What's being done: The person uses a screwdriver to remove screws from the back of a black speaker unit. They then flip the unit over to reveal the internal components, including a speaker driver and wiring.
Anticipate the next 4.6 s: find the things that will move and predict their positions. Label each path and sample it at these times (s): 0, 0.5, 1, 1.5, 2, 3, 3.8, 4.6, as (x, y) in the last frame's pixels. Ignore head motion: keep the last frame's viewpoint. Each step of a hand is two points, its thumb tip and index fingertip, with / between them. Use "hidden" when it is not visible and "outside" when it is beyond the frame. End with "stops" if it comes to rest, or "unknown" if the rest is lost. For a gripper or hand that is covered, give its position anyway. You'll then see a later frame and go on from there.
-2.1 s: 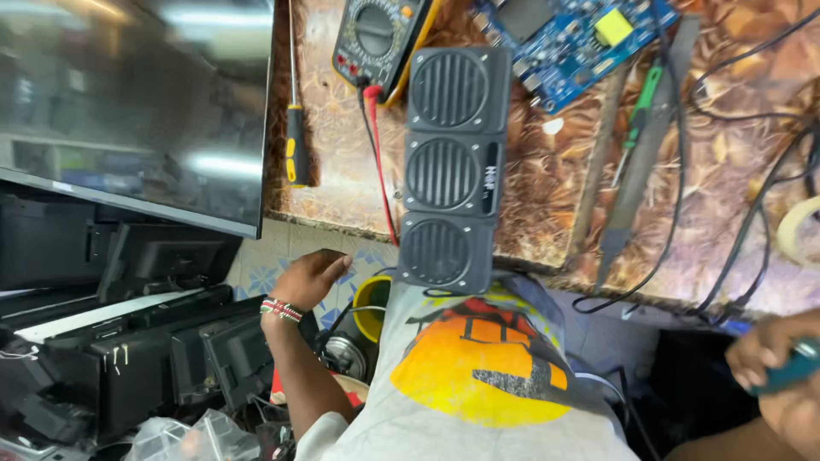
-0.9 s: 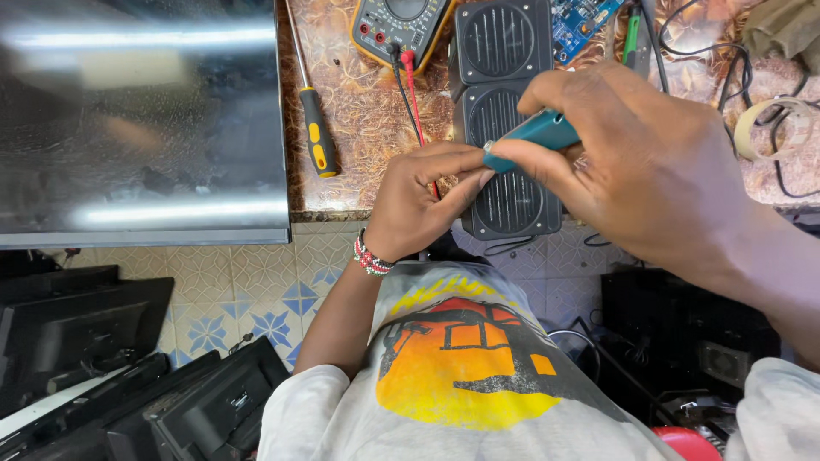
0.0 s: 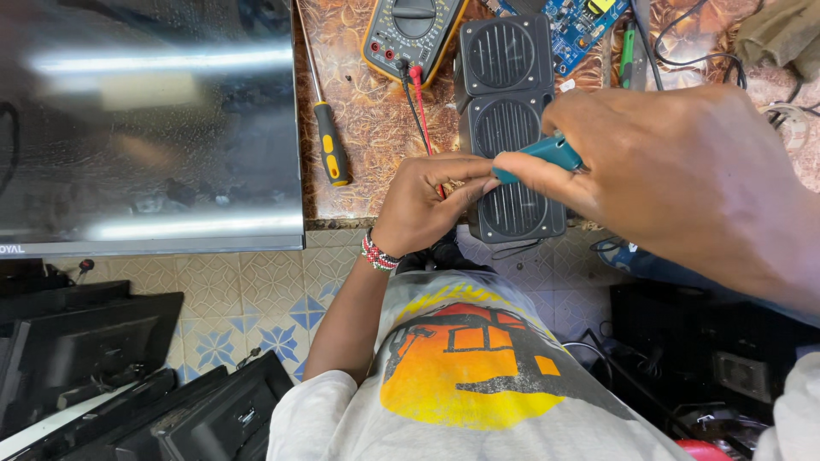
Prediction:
teal folding hex key set: (541, 156) (554, 149) (525, 165) (533, 163) (526, 156) (593, 135) (582, 137) (522, 149)
left hand: (494, 183)/(503, 174) (505, 175)/(513, 171) (506, 181)/(519, 127) (533, 185)/(523, 151) (545, 237)/(508, 132) (502, 194)/(519, 181) (530, 231)/(497, 131) (528, 233)/(499, 133)
right hand: (508, 166)/(598, 150) (515, 157)/(641, 153) (535, 198)/(575, 160) (528, 218)/(532, 134) (609, 161)/(562, 166) (598, 148)/(585, 102) (575, 144)/(577, 119) (586, 149)/(585, 179)

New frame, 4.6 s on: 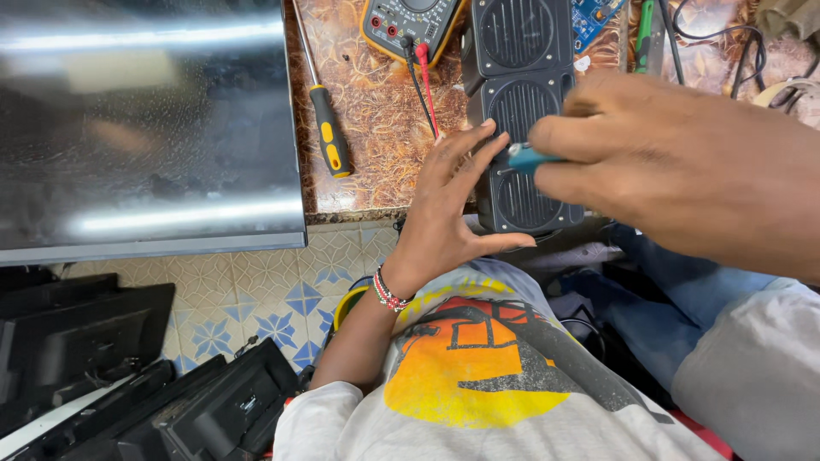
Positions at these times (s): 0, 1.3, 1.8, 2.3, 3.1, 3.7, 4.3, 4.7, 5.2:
teal folding hex key set: (532, 158) (550, 176) (611, 146) (643, 177) (647, 172) (722, 171) (778, 151) (729, 184) (723, 165)
left hand: (534, 245)/(505, 138) (592, 205)/(521, 169) (523, 191)/(515, 158) (515, 174)/(520, 174) (519, 184)/(517, 168) (522, 172)/(523, 164) (515, 184)/(517, 188) (595, 233)/(581, 157) (590, 236)/(565, 160)
right hand: (604, 161)/(602, 193) (521, 214)/(614, 153) (619, 182)/(577, 111) (694, 193)/(606, 137) (712, 155)/(616, 126) outside/(652, 168) outside/(705, 148) outside/(650, 184) (727, 118)/(647, 160)

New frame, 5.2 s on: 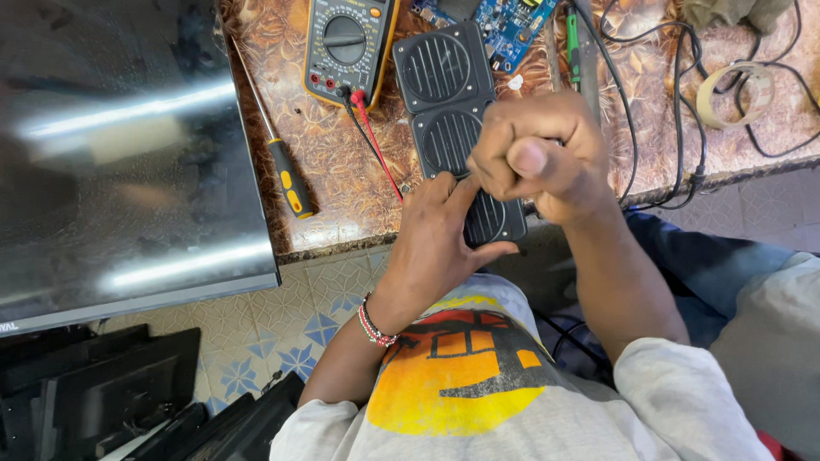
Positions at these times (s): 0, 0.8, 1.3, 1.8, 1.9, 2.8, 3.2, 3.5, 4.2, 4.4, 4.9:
teal folding hex key set: (562, 185) (544, 160) (527, 180) (548, 173) (561, 178) (524, 169) (542, 176) (550, 181) (555, 168) (568, 173) (641, 259)
left hand: (519, 249)/(484, 183) (517, 200)/(508, 164) (501, 194)/(502, 188) (499, 192)/(494, 188) (503, 193)/(498, 187) (498, 190)/(507, 179) (493, 187)/(507, 175) (498, 197)/(505, 193) (498, 202)/(491, 178) (499, 194)/(492, 184) (442, 181)/(444, 201)
right hand: (513, 157)/(505, 186) (631, 140)/(538, 131) (610, 173)/(519, 170) (610, 154)/(531, 167) (640, 165)/(563, 147) (551, 196)/(524, 140) (582, 206)/(559, 147) (621, 173)/(544, 146) (601, 174)/(546, 135) (669, 152)/(554, 139) (718, 249)/(633, 236)

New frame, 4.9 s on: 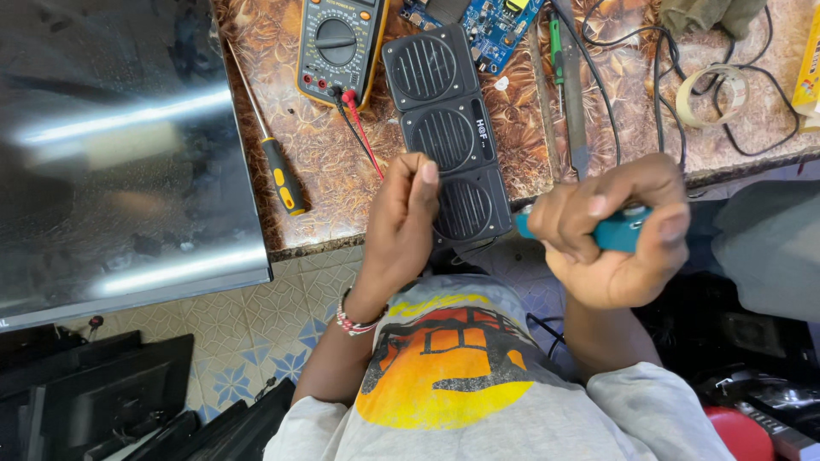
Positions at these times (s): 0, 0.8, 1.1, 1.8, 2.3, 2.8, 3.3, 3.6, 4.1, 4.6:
teal folding hex key set: (609, 230) (577, 230) (550, 216) (574, 205) (548, 234) (548, 197) (535, 222) (534, 217) (530, 210) (534, 222)
left hand: (427, 168)/(431, 189) (499, 234)/(495, 209) (498, 228)/(494, 204) (503, 214)/(497, 209) (498, 218)/(492, 227) (499, 217)/(505, 219) (499, 223)/(494, 219) (499, 219)/(489, 219) (505, 220)/(487, 216) (501, 220)/(494, 226)
right hand: (676, 215)/(603, 210) (628, 218)/(572, 210) (592, 198)/(576, 187) (603, 207)/(559, 191) (612, 211)/(537, 211) (609, 205)/(532, 171) (596, 208)/(511, 204) (551, 236)/(530, 197) (575, 221)/(539, 180) (606, 225)/(518, 200)

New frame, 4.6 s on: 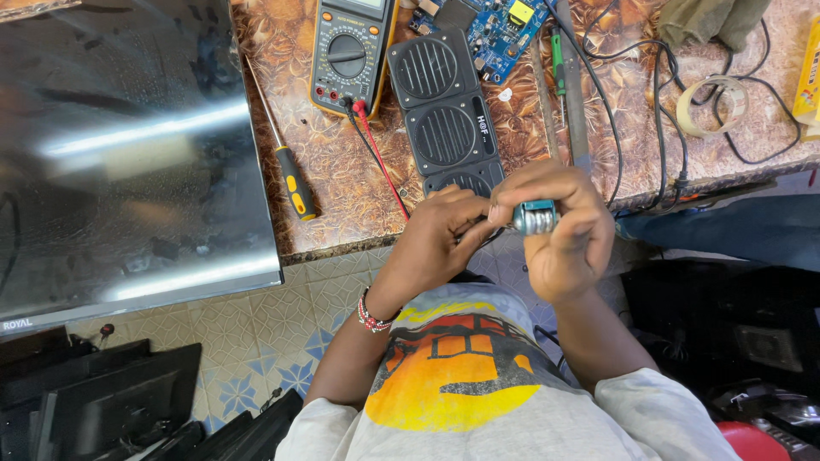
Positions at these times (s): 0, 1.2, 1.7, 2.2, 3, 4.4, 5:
teal folding hex key set: (533, 218) (538, 217) (544, 197) (551, 189) (550, 215) (548, 215) (637, 247)
left hand: (504, 221)/(497, 227) (505, 223)/(492, 227) (497, 225)/(491, 214) (502, 220)/(500, 213) (500, 223)/(494, 214) (498, 216)/(481, 211) (419, 210)/(422, 227)
right hand: (600, 218)/(518, 199) (574, 215)/(502, 196) (518, 193)/(554, 172) (594, 200)/(557, 148) (621, 219)/(527, 200) (626, 239)/(523, 182) (732, 265)/(665, 227)

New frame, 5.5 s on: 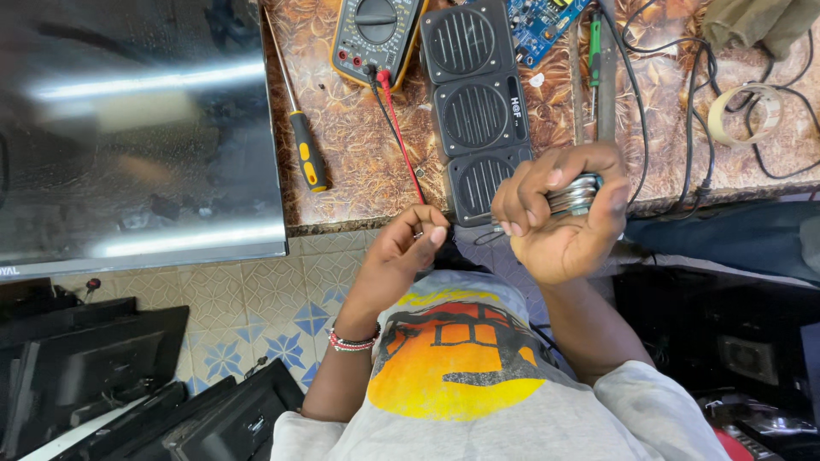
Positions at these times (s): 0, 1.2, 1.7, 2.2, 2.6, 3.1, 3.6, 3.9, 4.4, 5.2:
teal folding hex key set: (568, 197) (524, 214) (519, 203) (503, 208) (494, 222) (479, 215) (489, 237) (499, 216) (523, 238) (526, 230)
left hand: (440, 230)/(446, 229) (474, 228)/(469, 193) (479, 230)/(479, 210) (470, 223)/(470, 237) (472, 226)/(480, 217) (471, 228)/(475, 228) (480, 226)/(462, 222) (471, 223)/(465, 210) stops
right hand: (619, 188)/(556, 184) (569, 188)/(488, 225) (560, 210)/(478, 186) (464, 212)/(512, 190) (542, 251)/(525, 262) (484, 279)/(468, 211) (524, 276)/(507, 274) (495, 247)/(505, 194) (572, 265)/(530, 214) (537, 256)/(536, 209)

